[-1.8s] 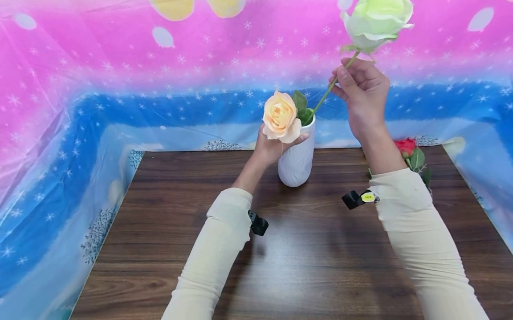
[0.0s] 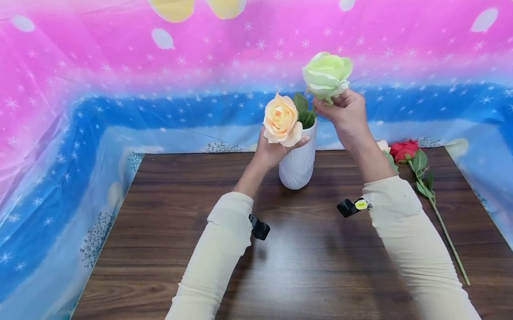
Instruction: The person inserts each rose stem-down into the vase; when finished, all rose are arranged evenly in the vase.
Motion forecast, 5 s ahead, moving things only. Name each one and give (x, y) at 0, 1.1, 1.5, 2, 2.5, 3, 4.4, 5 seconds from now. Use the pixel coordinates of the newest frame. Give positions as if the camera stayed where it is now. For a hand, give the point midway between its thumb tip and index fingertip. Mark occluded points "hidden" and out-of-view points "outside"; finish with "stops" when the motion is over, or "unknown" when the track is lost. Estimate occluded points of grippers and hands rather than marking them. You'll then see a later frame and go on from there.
pale green rose: (327, 76) (314, 97) (310, 109) stops
right hand: (309, 97) (305, 114) (311, 120) (328, 131) (361, 145) (392, 157) (383, 189) (383, 189)

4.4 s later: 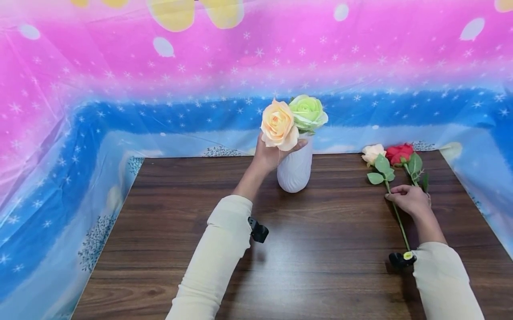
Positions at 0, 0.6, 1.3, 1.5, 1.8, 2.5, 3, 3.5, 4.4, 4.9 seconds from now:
pale peach rose with leaves: (374, 155) (374, 155) (372, 156) (373, 155) (375, 155) (376, 139) (390, 124) (395, 109) (411, 86) (414, 79)
right hand: (379, 192) (379, 191) (376, 189) (370, 189) (368, 187) (366, 180) (368, 174) (367, 163) (364, 140) (364, 132)

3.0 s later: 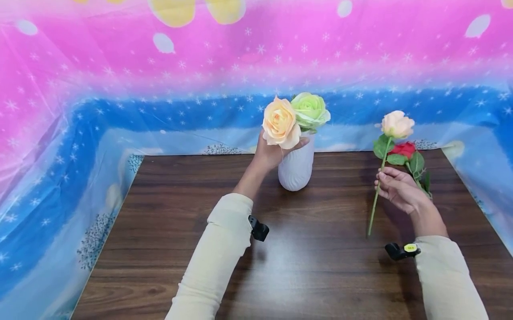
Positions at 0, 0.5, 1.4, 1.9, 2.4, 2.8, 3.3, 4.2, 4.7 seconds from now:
pale peach rose with leaves: (397, 125) (403, 108) (419, 85) (420, 77) (428, 67) (433, 59) (447, 44) (497, 38) (472, 31)
right hand: (369, 173) (369, 163) (367, 139) (366, 131) (365, 125) (364, 118) (365, 104) (395, 67) (363, 76)

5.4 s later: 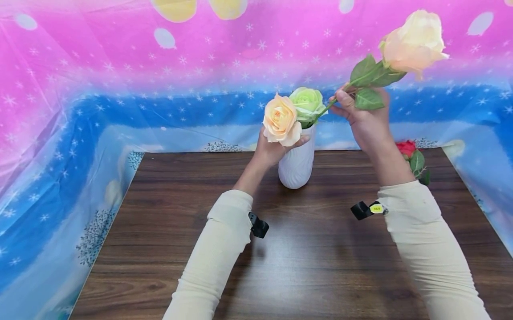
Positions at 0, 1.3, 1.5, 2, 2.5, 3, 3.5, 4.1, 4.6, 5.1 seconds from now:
pale peach rose with leaves: (414, 44) (406, 58) (396, 64) (355, 74) (334, 81) (340, 81) (343, 83) stops
right hand: (329, 93) (354, 75) (348, 77) (320, 93) (306, 99) (304, 103) (324, 117) (354, 152) (381, 174) (415, 188)

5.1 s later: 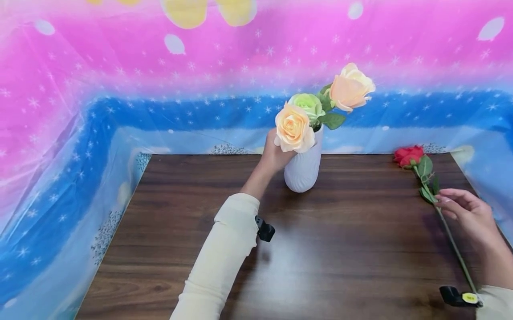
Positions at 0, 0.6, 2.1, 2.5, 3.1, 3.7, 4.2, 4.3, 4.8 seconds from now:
red rose: (409, 156) (409, 156) hidden hidden (410, 136) (453, 103) (468, 83) (470, 80) (498, 63)

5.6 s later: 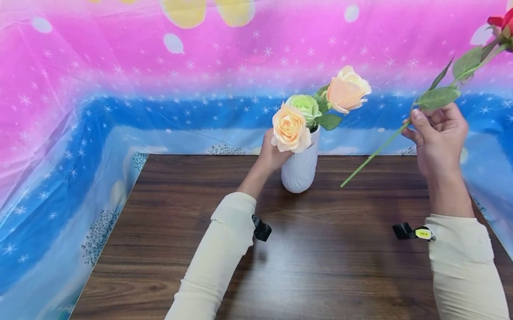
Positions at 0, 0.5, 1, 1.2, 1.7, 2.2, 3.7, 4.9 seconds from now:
red rose: (502, 30) (468, 49) (461, 53) (463, 50) (451, 50) (441, 44) (427, 47) (378, 74)
right hand: (405, 109) (409, 82) (428, 62) (434, 56) (413, 61) (381, 71) (368, 70) (338, 89)

